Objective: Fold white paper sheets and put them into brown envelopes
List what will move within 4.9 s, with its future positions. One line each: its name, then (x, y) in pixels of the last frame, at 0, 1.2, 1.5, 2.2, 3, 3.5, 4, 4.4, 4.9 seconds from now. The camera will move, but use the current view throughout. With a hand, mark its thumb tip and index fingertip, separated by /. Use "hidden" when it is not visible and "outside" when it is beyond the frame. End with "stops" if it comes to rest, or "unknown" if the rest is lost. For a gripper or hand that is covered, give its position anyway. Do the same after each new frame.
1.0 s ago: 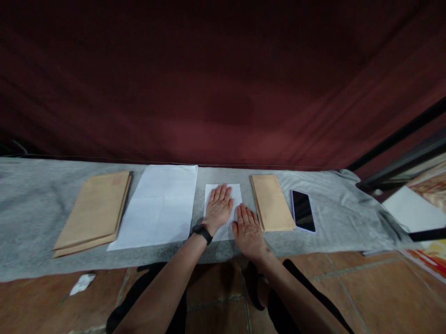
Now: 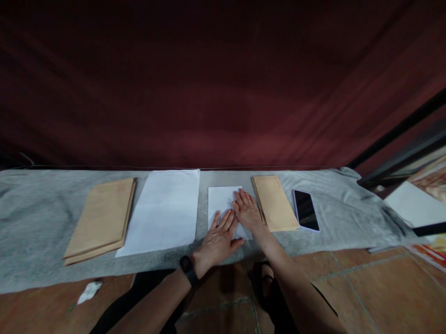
folded white paper sheet: (226, 212) (227, 213) (227, 214) (214, 203) (237, 208) (235, 223) (228, 222) (225, 220) (227, 215)
left hand: (242, 242)/(239, 219) (222, 245)/(233, 232) (221, 243)/(232, 228) (209, 212)/(212, 208) (218, 234)/(231, 225) (217, 248)/(230, 235) (214, 249)/(228, 237) (211, 245)/(220, 238) (210, 227)/(212, 225)
right hand: (235, 205)/(235, 194) (242, 232)/(237, 217) (244, 234)/(239, 219) (246, 216)/(242, 212) (251, 208)/(241, 208) (254, 211)/(250, 208) unknown

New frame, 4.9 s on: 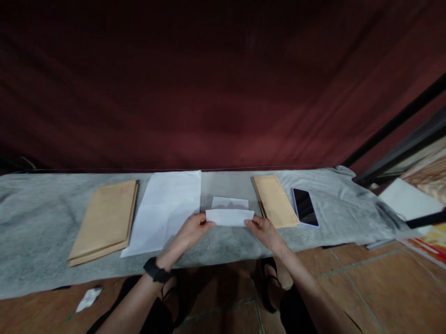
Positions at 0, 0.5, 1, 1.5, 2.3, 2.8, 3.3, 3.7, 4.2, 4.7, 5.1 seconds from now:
left hand: (214, 224)/(216, 223) (213, 213)/(214, 214) (213, 211)/(212, 200) (215, 212)/(217, 205) (229, 218)/(226, 204) (230, 221)/(225, 206) (233, 225)/(237, 214) (230, 228)/(233, 221) (228, 233)/(236, 223) (227, 232)/(232, 219) (227, 231)/(230, 224)
right hand: (246, 223)/(243, 226) (247, 217)/(247, 223) (246, 217)/(247, 213) (232, 221)/(233, 206) (236, 223)/(238, 208) (239, 222)/(243, 207) (239, 221)/(243, 206) (239, 221)/(243, 207) (241, 223)/(244, 208) (238, 233)/(237, 218) (241, 235)/(239, 219)

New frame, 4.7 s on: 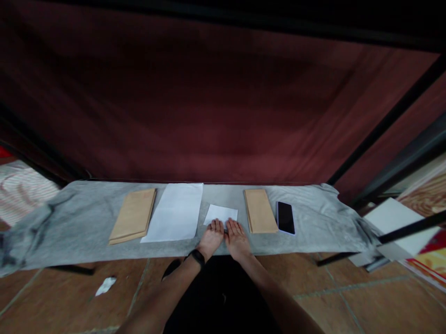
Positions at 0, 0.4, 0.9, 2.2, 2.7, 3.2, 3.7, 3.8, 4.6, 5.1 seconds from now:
folded white paper sheet: (221, 217) (221, 218) (221, 226) (220, 225) (221, 225) (217, 227) (215, 229) (215, 229) (220, 226) (221, 225)
brown envelope: (134, 212) (134, 212) (134, 212) (134, 212) (134, 212) (134, 212) (135, 212) (134, 213) (105, 205) (193, 231)
left hand: (218, 233)/(223, 224) (218, 232)/(222, 228) (216, 234)/(222, 226) (210, 221)/(211, 213) (218, 229)/(220, 217) (189, 223)/(187, 216) (138, 226)/(120, 225) (138, 225)/(119, 225) (118, 223)/(104, 228) (206, 247)/(199, 243)
right hand: (226, 235)/(227, 223) (229, 236)/(229, 224) (235, 236)/(226, 225) (237, 221)/(237, 212) (226, 234)/(226, 222) (227, 234)/(226, 221) (227, 233)/(226, 221) (227, 233)/(225, 221) (226, 233)/(226, 221) (220, 236)/(217, 235)

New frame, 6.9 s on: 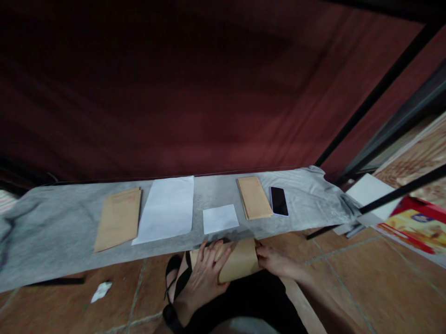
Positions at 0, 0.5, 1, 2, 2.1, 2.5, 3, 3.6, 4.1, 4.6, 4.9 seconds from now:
folded white paper sheet: (220, 219) (220, 219) (220, 219) (225, 208) (226, 210) (233, 226) (237, 223) (245, 221) (252, 222) hidden hidden
brown envelope: (226, 261) (235, 282) (214, 268) (187, 252) (188, 250) (192, 249) (208, 239) (215, 235) (219, 231) (217, 210) (218, 213)
left hand: (221, 278)/(231, 249) (227, 302)/(246, 276) (202, 280)/(213, 254) (187, 264)/(172, 243) (188, 263)/(173, 241) (191, 261)/(178, 235) (204, 254)/(197, 225) (212, 248)/(210, 219) (212, 244)/(214, 216) (214, 230)/(212, 228) (223, 226)/(221, 222)

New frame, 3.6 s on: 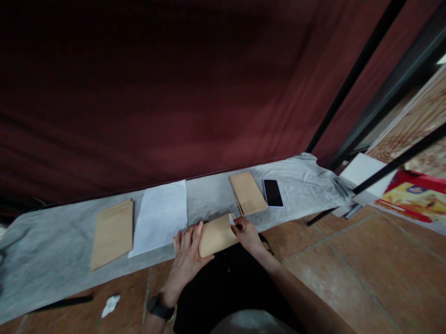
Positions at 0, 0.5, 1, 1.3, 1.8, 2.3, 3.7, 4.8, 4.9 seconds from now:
brown envelope: (207, 238) (210, 234) (206, 213) (207, 216) (211, 210) stops
left hand: (208, 251)/(201, 223) (208, 247)/(205, 219) (207, 233)/(206, 231) (216, 228)/(214, 223) (215, 222)/(214, 219) (208, 216)/(203, 207) (216, 213)/(218, 204) (221, 237)/(220, 221) (220, 239)/(220, 222)
right hand: (232, 227)/(232, 230) (233, 227)/(233, 222) (227, 218)/(226, 221) (226, 219)/(226, 220) (227, 219)/(227, 222) (231, 223)/(227, 212) (225, 228)/(219, 219) (216, 217)/(212, 209) (213, 212)/(210, 204)

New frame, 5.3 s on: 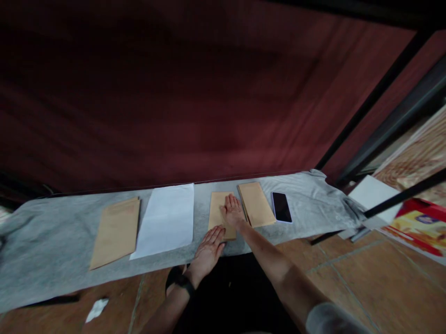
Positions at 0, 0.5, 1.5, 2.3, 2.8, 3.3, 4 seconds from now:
left hand: (223, 245)/(226, 230) (218, 238)/(223, 234) (214, 235)/(210, 225) (210, 239)/(211, 231) (223, 230)/(221, 233) unknown
right hand: (219, 211)/(219, 202) (230, 240)/(227, 228) (231, 251)/(228, 236) (230, 248)/(229, 235) (225, 238)/(226, 224) (225, 233)/(221, 242) (231, 246)/(227, 232)

